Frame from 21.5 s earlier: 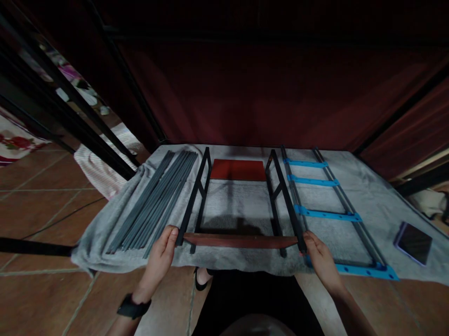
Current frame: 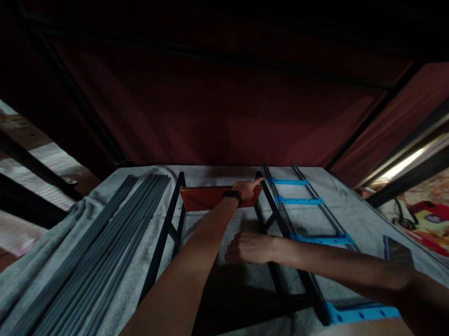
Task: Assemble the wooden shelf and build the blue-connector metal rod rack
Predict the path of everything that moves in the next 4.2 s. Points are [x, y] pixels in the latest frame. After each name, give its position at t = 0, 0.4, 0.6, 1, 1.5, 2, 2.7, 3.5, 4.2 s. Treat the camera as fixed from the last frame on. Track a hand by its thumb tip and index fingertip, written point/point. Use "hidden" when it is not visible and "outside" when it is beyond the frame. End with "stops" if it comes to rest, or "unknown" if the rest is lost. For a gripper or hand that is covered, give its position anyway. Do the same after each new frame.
black metal shelf frame with wooden panel: [228, 310] [229, 302] [284, 253] [282, 248] [279, 248] [276, 246] [274, 245] stops
right hand: [236, 254]/[235, 260] [288, 183]/[288, 184] [275, 184]/[278, 186] [271, 183]/[273, 185] [270, 183]/[268, 185] [269, 182]/[267, 185] unknown

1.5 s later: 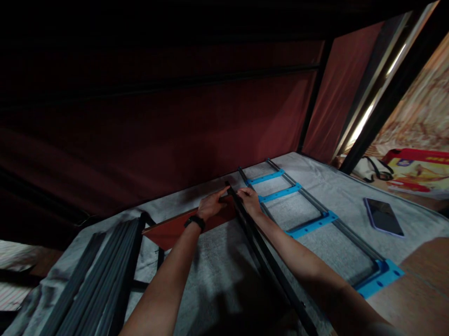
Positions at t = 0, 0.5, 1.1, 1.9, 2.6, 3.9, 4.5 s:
black metal shelf frame with wooden panel: [264, 258] [261, 257] [259, 256] [257, 255] [256, 256] [254, 253] [253, 250]
left hand: [226, 205]/[229, 188] [225, 205]/[229, 195] stops

